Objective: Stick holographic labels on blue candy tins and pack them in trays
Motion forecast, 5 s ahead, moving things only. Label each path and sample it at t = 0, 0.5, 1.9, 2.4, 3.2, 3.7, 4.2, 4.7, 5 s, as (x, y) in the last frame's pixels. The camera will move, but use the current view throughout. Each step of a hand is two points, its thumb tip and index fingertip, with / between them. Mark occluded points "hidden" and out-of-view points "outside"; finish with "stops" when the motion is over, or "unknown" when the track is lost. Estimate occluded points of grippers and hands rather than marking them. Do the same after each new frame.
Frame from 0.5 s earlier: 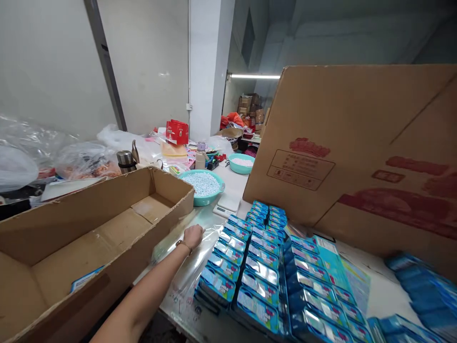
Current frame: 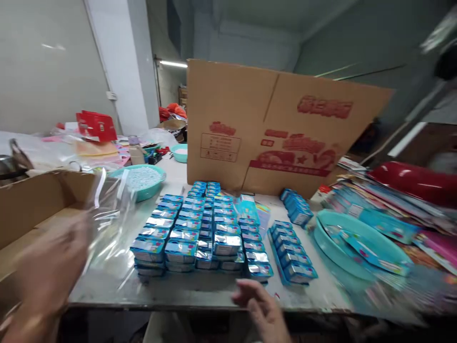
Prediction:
blue tray of candy tins: (291, 253) (291, 253) (291, 253) (291, 253) (291, 253) (291, 253) (291, 253) (318, 265) (299, 234)
clear plastic bag: (165, 278) (231, 335) outside outside outside outside outside (347, 270) (323, 202)
right hand: (252, 299)/(237, 283) (267, 324)/(259, 313) (343, 292)/(368, 275) outside (381, 333)/outside (358, 290)/(351, 294) (330, 281)/(321, 280) unknown

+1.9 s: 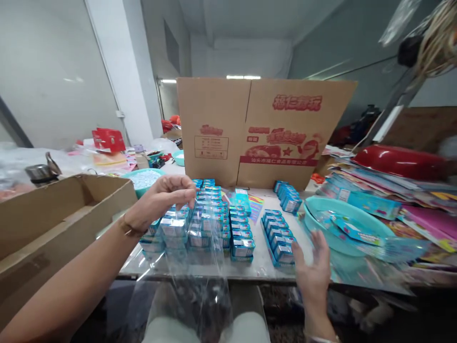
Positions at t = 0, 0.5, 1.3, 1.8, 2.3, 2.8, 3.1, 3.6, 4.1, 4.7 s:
blue tray of candy tins: (279, 240) (279, 240) (279, 240) (279, 240) (279, 240) (294, 236) (283, 216) (278, 215) stops
clear plastic bag: (189, 272) (244, 321) outside (343, 342) (319, 313) (308, 232) (296, 183) (292, 181) (289, 182) (286, 182)
left hand: (196, 191)/(192, 198) (237, 209)/(230, 213) (273, 255)/(268, 261) (283, 245)/(282, 248) (283, 246)/(278, 260) (290, 217)/(281, 228) (275, 196)/(276, 204) (271, 193)/(271, 200) unknown
right hand: (293, 242)/(317, 230) (283, 245)/(281, 255) (322, 269)/(321, 281) (319, 249)/(316, 255) (301, 247)/(296, 249) unknown

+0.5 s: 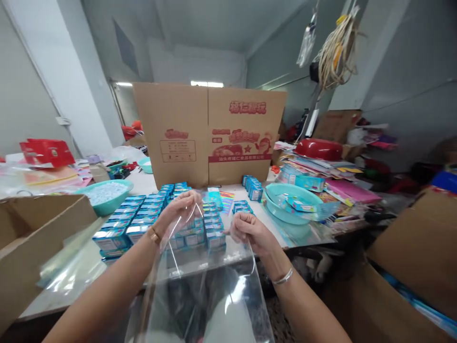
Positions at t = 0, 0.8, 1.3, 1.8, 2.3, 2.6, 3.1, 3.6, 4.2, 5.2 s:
blue tray of candy tins: (242, 212) (242, 212) (242, 212) (242, 212) (257, 219) (249, 205) (245, 205) (243, 206) stops
clear plastic bag: (206, 286) (268, 302) (292, 287) (278, 274) (264, 211) (254, 174) (252, 173) (250, 175) (247, 175) (243, 187)
left hand: (195, 198)/(191, 203) (237, 236)/(234, 242) (247, 227)/(248, 231) (248, 228)/(246, 242) (251, 202)/(245, 214) (239, 188)/(240, 194) (236, 186)/(237, 192) unknown
right hand: (234, 220)/(236, 229) (273, 237)/(274, 246) (274, 223)/(273, 229) (262, 226)/(260, 229) unknown

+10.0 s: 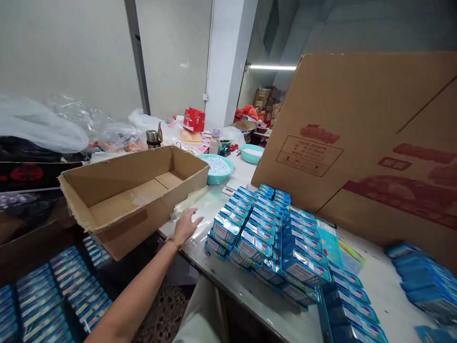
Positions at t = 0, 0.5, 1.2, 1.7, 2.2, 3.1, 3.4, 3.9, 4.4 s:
blue tray of candy tins: (351, 310) (351, 310) (351, 310) (351, 310) (351, 310) (351, 310) (351, 310) (351, 310) (385, 311)
clear plastic bag: (194, 224) (198, 221) outside outside outside outside outside outside outside
left hand: (202, 215)/(198, 211) (205, 201)/(204, 203) outside/(257, 329) outside/(348, 332) outside outside outside outside (374, 282)/(380, 289)

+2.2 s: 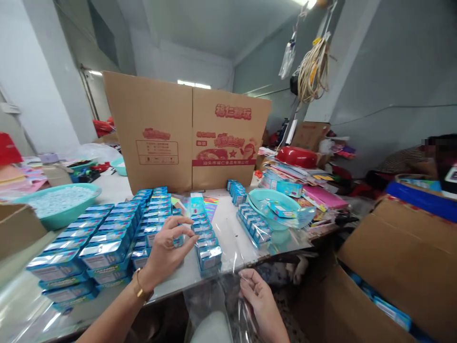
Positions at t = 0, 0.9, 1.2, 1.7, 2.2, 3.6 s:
blue tray of candy tins: (206, 243) (206, 243) (206, 243) (206, 243) (210, 226) (210, 226)
clear plastic bag: (214, 295) (205, 314) (226, 323) (218, 308) (212, 187) (210, 210)
left hand: (195, 236)/(194, 240) (206, 229)/(209, 231) (199, 266)/(198, 267) (203, 254)/(203, 268) (195, 215)/(197, 217) (194, 222)/(197, 231)
right hand: (240, 280)/(239, 281) (240, 245)/(241, 252) (230, 255)/(231, 261) (222, 251)/(220, 256) (217, 211)/(221, 218) (210, 218)/(207, 222)

